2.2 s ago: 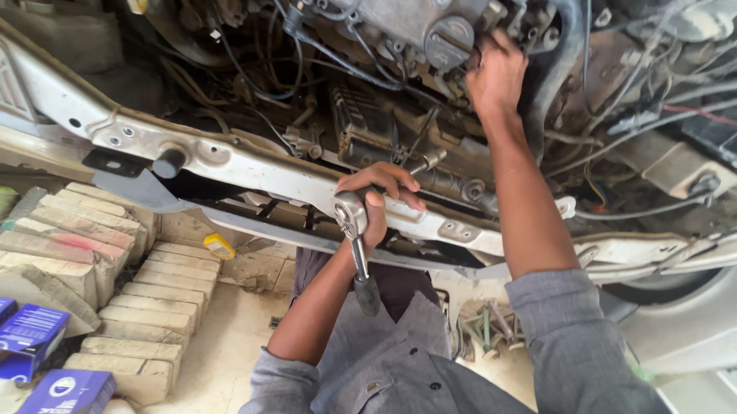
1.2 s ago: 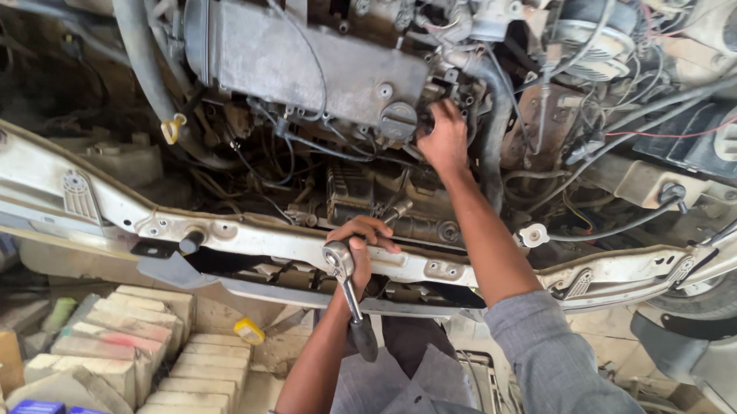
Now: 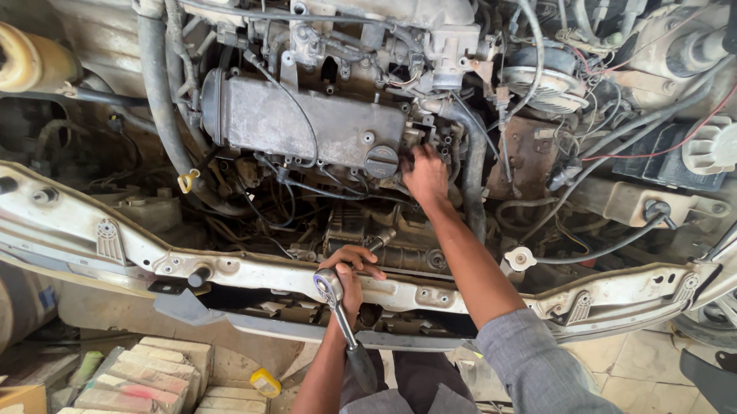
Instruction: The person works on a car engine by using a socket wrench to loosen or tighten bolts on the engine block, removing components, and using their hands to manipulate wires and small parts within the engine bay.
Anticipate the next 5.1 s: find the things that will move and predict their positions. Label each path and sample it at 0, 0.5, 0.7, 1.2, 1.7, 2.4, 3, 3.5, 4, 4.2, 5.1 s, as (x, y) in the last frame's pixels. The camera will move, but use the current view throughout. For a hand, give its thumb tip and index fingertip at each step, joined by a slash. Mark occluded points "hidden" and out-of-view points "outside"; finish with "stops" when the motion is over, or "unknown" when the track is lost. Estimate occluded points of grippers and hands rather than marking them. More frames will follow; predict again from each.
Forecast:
small metal bolt: hidden hidden hidden hidden hidden hidden hidden hidden (419, 148) (431, 128) outside
right hand: (406, 163)/(414, 151) (413, 171)/(408, 152) (408, 162)/(415, 150) (410, 170)/(409, 155) (407, 164)/(411, 151) (407, 167)/(410, 151) (404, 162)/(411, 146) (411, 169)/(410, 149) (420, 152)/(420, 138) (433, 135)/(437, 118) outside

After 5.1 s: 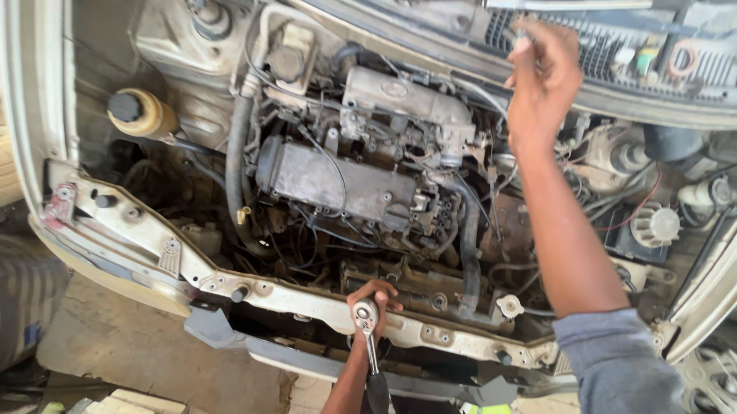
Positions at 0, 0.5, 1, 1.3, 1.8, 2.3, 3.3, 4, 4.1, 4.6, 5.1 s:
chrome ratchet wrench with black grip and socket extension: (368, 336) (364, 331) (365, 332) (367, 337) (372, 337) (372, 341) (370, 340) (386, 317) (401, 309) (414, 306) (409, 297)
left hand: (382, 291)/(389, 296) (381, 288)/(387, 293) (378, 288)/(385, 292) (384, 293)/(388, 295) (388, 295)/(391, 300) (386, 298)/(390, 300) (390, 293)/(389, 298) (346, 286)/(357, 267) (336, 243)/(340, 223) (314, 193)/(321, 175) (342, 191)/(342, 182)
right hand: (522, 42)/(521, 26) outside (563, 60)/(579, 54) (426, 215)/(433, 200) (419, 232)/(424, 218) (421, 234)/(424, 217) (377, 382)/(390, 351) (356, 342)/(361, 342) (365, 331)/(370, 331) (374, 327)/(380, 326) (373, 320)/(381, 320)

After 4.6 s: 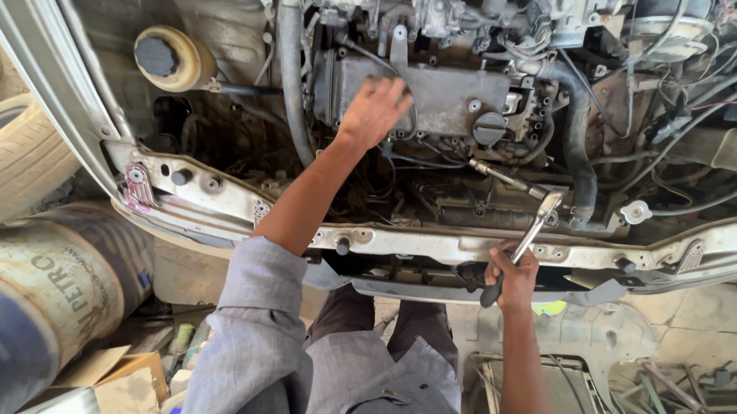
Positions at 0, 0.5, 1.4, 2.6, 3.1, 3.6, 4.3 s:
round black oil filler cap: (489, 128) (489, 128) (489, 128) (483, 113) (484, 121) (479, 117) (436, 116)
left hand: (392, 111)/(397, 86) (424, 101)/(421, 89) (463, 166)/(476, 152) (496, 128)/(477, 102) (469, 142)/(498, 116) (464, 132)/(491, 110) (425, 96)/(455, 110)

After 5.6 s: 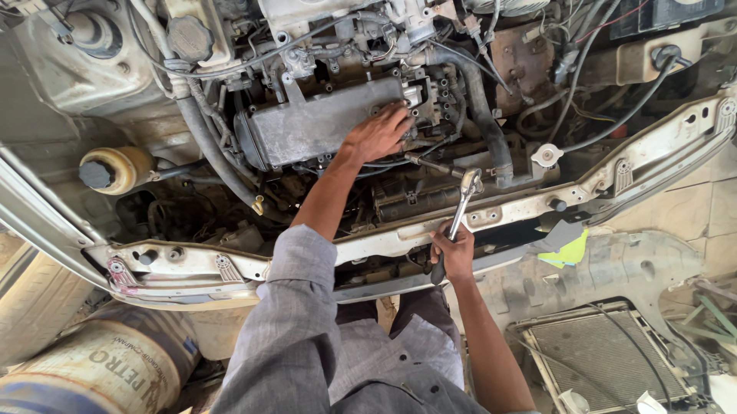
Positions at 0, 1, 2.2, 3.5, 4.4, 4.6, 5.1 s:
left hand: (402, 144)/(409, 116) (387, 135)/(383, 119) (386, 125)/(384, 92) (387, 65)/(373, 56) (392, 83)/(364, 59) (410, 110)/(384, 65) (400, 137)/(397, 78)

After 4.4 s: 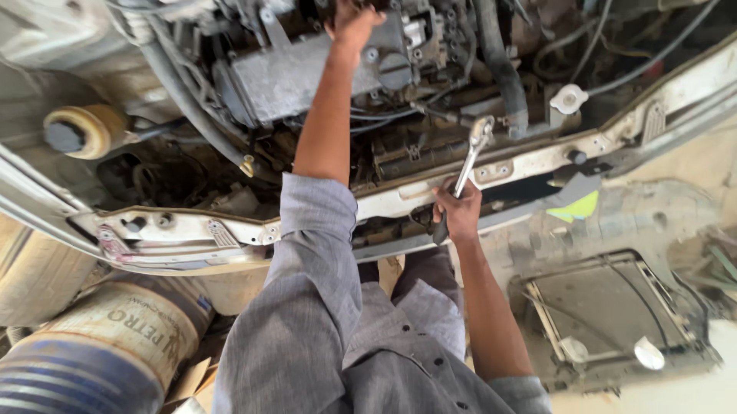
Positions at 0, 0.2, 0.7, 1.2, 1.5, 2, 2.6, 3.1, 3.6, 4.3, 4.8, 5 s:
left hand: (391, 15)/outside (412, 49)/outside (401, 82)/(396, 9) (409, 91)/(404, 30) (409, 90)/(406, 27) (368, 135)/(370, 109) (366, 138)/(370, 114) (327, 126)/(315, 114) (324, 118)/(318, 108) (325, 114)/(316, 114) stops

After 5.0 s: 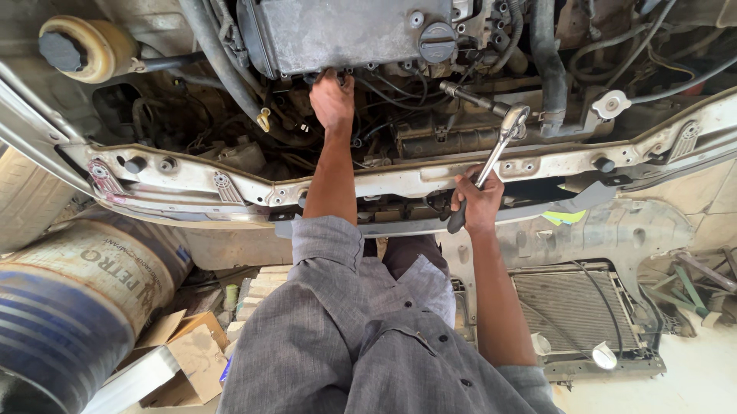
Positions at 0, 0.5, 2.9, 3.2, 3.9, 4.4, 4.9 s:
left hand: (348, 75)/(336, 75) (401, 136)/(384, 128) (386, 140)/(383, 150) (384, 141)/(378, 150) (383, 143)/(379, 152) (388, 146)/(383, 155) (395, 153)/(387, 158)

